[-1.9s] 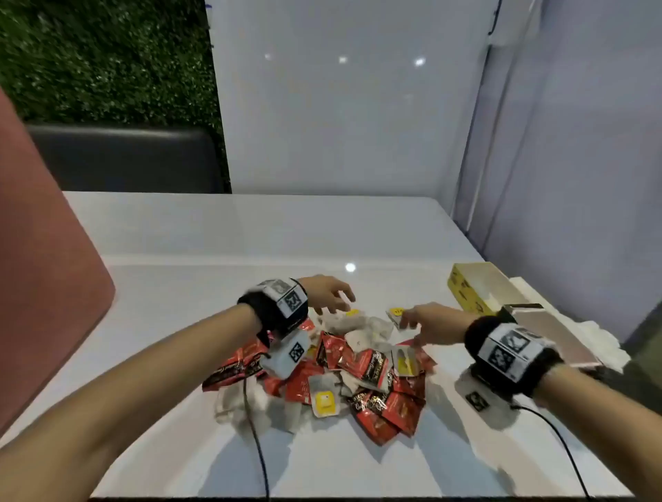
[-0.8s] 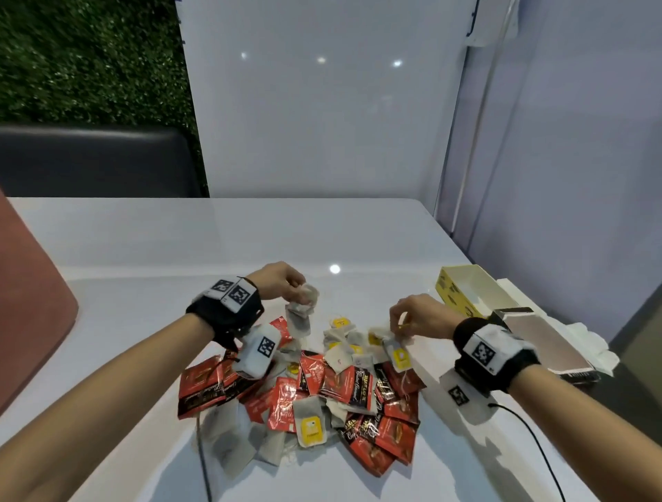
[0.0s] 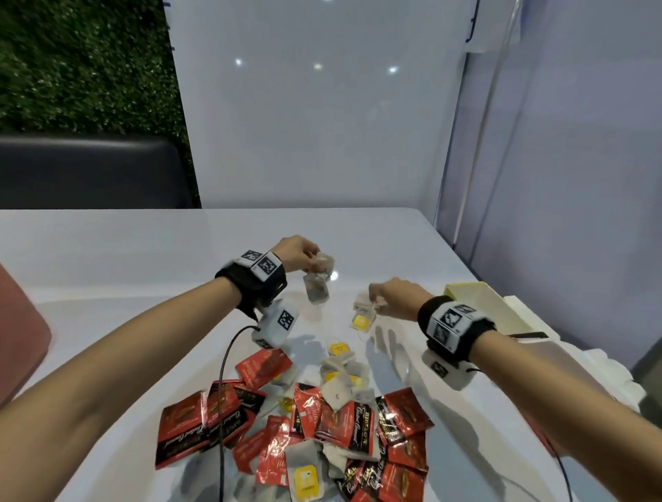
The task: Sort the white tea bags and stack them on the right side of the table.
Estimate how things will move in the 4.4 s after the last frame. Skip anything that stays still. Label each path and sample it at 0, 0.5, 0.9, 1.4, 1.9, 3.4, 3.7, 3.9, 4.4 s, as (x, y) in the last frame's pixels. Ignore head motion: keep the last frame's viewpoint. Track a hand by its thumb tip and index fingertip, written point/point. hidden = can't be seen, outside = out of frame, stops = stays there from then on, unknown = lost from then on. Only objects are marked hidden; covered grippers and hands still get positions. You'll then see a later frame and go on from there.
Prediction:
white tea bags: (319, 277) (353, 303) (353, 303) (353, 303) (353, 303) hidden hidden hidden hidden
white tea bag with yellow tag: (339, 352) (339, 352) (339, 357) (321, 359) (327, 289) hidden hidden hidden hidden
white tea bag with yellow tag: (357, 377) (357, 377) (351, 372) (345, 377) (376, 360) hidden hidden hidden hidden
red tea packets: (183, 427) (183, 427) (183, 427) (183, 427) (183, 427) (212, 411) (219, 393) (217, 392) (184, 337)
red tea packets: (263, 367) (263, 367) (263, 367) (263, 367) (263, 367) (244, 381) (252, 391) (260, 403) (250, 379)
left hand: (322, 266)/(317, 262) (350, 302)/(348, 279) (337, 370)/(346, 352) (328, 352)/(324, 336) (319, 275)/(325, 271) (237, 421)/(226, 366) (226, 408)/(219, 378) (226, 401)/(221, 380) (190, 341)/(190, 324)
right hand: (379, 308)/(374, 298) (361, 390)/(359, 355) (358, 391)/(355, 373) (347, 390)/(336, 362) (381, 357)/(380, 346) (246, 401)/(250, 356) (241, 409)/(255, 362) (246, 403)/(263, 376) (256, 360)/(258, 349)

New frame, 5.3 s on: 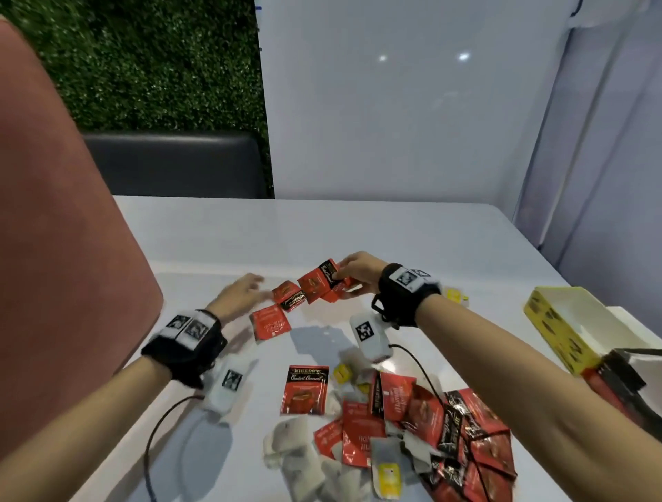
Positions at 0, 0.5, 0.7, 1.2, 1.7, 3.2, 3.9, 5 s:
red tea packets: (325, 281) (299, 304) (299, 304) (299, 304) (299, 304) hidden hidden hidden
red tea packets: (305, 389) (309, 389) (308, 363) (344, 421) (306, 347) (267, 320) (267, 320) hidden
red tea packets: (414, 406) (414, 406) (414, 406) (426, 411) (418, 386) (314, 302) stops
white tea bag with yellow tag: hidden (303, 477) (303, 477) (303, 477) (303, 477) (311, 470) (279, 374) (431, 267)
white tea bags with yellow tags: (346, 371) (346, 371) (346, 371) (346, 371) (346, 371) (343, 371) (368, 326) hidden
left hand: (276, 290)/(265, 279) (316, 394)/(305, 348) (319, 363)/(312, 348) (362, 419)/(355, 400) (309, 348)/(305, 334) (328, 495)/(314, 413) (286, 372)/(293, 363) (428, 274)/(438, 271)
right hand: (337, 278)/(334, 277) (331, 309)/(334, 292) (378, 367)/(370, 342) (395, 400)/(389, 365) (402, 367)/(413, 351) (354, 377)/(332, 347) (381, 316)/(378, 316) (493, 469)/(449, 389)

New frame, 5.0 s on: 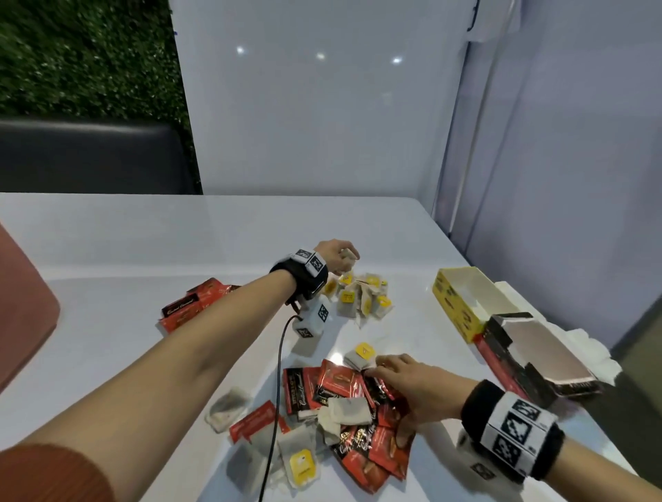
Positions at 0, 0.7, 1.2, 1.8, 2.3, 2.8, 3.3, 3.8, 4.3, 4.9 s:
red tea packets: (321, 385) (317, 388) (273, 337) (114, 327) (185, 302) (182, 316) (182, 316) hidden hidden hidden
red tea packet: (381, 388) (380, 389) (362, 340) (198, 296) (233, 344) stops
white tea bag: (227, 410) (227, 410) (227, 410) (227, 410) (227, 410) (227, 410) (231, 430) (214, 361) (300, 289) hidden
white tea bags with yellow tags: hidden hidden (310, 393) (310, 393) (310, 393) (310, 393) (329, 388) (342, 352) (380, 303) (379, 257)
left hand: (346, 263)/(356, 259) (338, 374)/(307, 364) (276, 325)/(276, 317) (112, 320)/(115, 315) (182, 296)/(176, 290) (255, 407)/(228, 361) (246, 431)/(239, 395) (221, 361)/(218, 350) (304, 293)/(297, 283) (316, 295)/(314, 271)
right hand: (396, 431)/(362, 366) (391, 401)/(380, 372) (380, 338)/(380, 341) (208, 296)/(212, 288) (328, 359)/(317, 356) (350, 410)/(288, 369) (324, 366)/(315, 367) (341, 346)/(346, 337) (383, 299)/(396, 291) (383, 262)/(394, 253)

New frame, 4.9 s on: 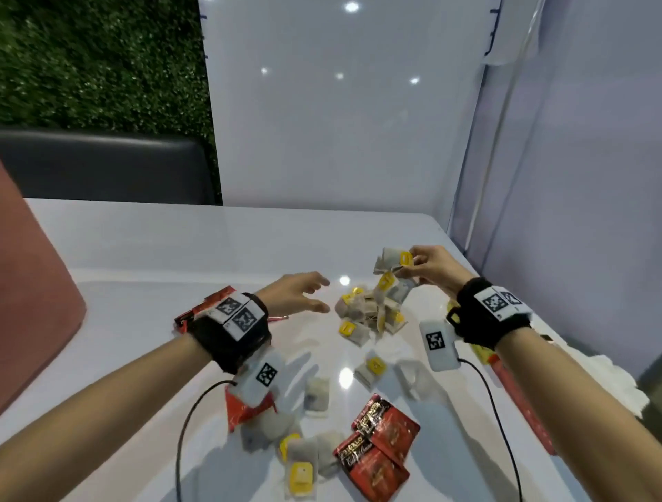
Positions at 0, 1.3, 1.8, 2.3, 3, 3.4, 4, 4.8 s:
red tea packet: (248, 409) (246, 410) (265, 370) (234, 325) (229, 321) (229, 321) (229, 321) hidden
red tea packets: (378, 447) (363, 444) (322, 345) hidden hidden hidden hidden hidden
white tea bags with yellow tags: (302, 467) (302, 467) (302, 467) (302, 467) (329, 452) (366, 422) (376, 282) hidden
white tea bags: (267, 427) (267, 427) (267, 427) (267, 427) (267, 427) (271, 431) (325, 404) (307, 325)
white tea bag: (317, 395) (317, 395) (317, 395) (317, 395) (317, 395) (317, 395) (330, 400) (310, 325)
left hand: (330, 307)/(329, 284) (253, 415)/(241, 385) (272, 350)/(277, 339) (227, 315)/(232, 313) (230, 293)/(202, 269) (251, 456)/(288, 371) (307, 444)/(336, 387) (313, 347)/(320, 333)
right hand: (397, 277)/(409, 269) (360, 477)/(365, 399) (312, 341)/(332, 345) (315, 334)/(325, 322) (335, 441)/(341, 415) (372, 414)/(378, 403) (379, 269)/(380, 262) (397, 387)/(390, 379)

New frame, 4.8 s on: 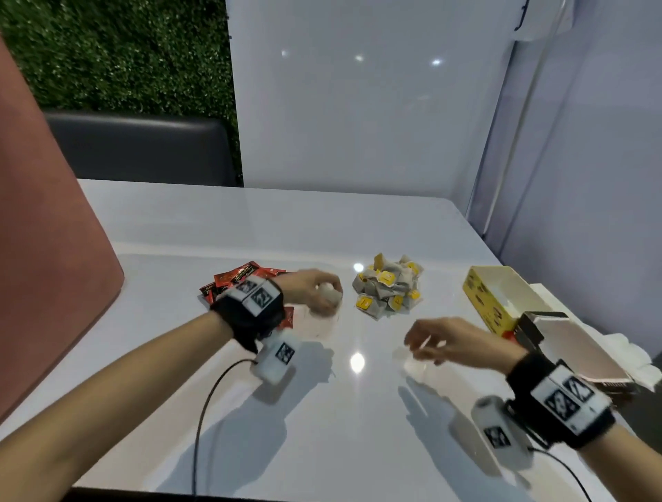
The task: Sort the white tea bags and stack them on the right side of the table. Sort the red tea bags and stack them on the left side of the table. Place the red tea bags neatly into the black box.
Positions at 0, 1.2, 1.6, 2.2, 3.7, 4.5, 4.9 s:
black and red tea box: (574, 352) (547, 364) (391, 345) (383, 364) (370, 391) stops
stack of red tea packets: (233, 282) (273, 283) (258, 289) (252, 373) (238, 394) (226, 373) (179, 405)
left hand: (334, 315)/(340, 302) (302, 261)/(285, 235) (283, 312)/(280, 281) (290, 390)/(296, 336) (247, 409)/(236, 360) (247, 359)/(243, 302) (226, 350)/(252, 342)
right hand: (413, 353)/(407, 345) (532, 409)/(526, 397) (427, 410)/(420, 395) (393, 369)/(399, 370) (319, 364)/(316, 349) (250, 356)/(252, 351) (208, 366)/(236, 349)

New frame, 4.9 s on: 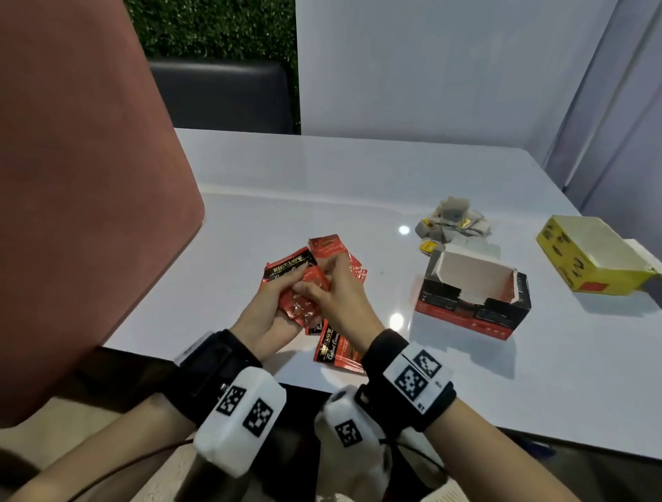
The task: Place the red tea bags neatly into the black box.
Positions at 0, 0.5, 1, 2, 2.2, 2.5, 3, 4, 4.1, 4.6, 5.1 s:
black and red tea box: (474, 293) (474, 293) (474, 293) (474, 293) (474, 293) (474, 293) (474, 293) (459, 302) (461, 298) (463, 302) (452, 295)
stack of red tea packets: (296, 285) (278, 303) (301, 293) (323, 279) (326, 282) (327, 292) (387, 259) (437, 287) (434, 282) (445, 288) hidden
left hand: (310, 266)/(330, 264) (276, 261)/(301, 277) (279, 263)/(322, 275) (327, 243)/(350, 257) (334, 260)/(347, 259) (346, 277)/(354, 269) (401, 275)/(378, 229) (420, 311)/(409, 233) (416, 309)/(407, 233) (415, 311)/(424, 247) (421, 313)/(432, 291)
right hand: (295, 277)/(317, 267) (344, 346)/(344, 310) (315, 289)/(313, 269) (311, 277)/(327, 251) (325, 306)/(326, 228) (327, 321)/(290, 250) (392, 257)/(374, 229) (439, 288)/(421, 293) (436, 290)/(414, 292) (447, 284)/(422, 287) (445, 299)/(444, 295)

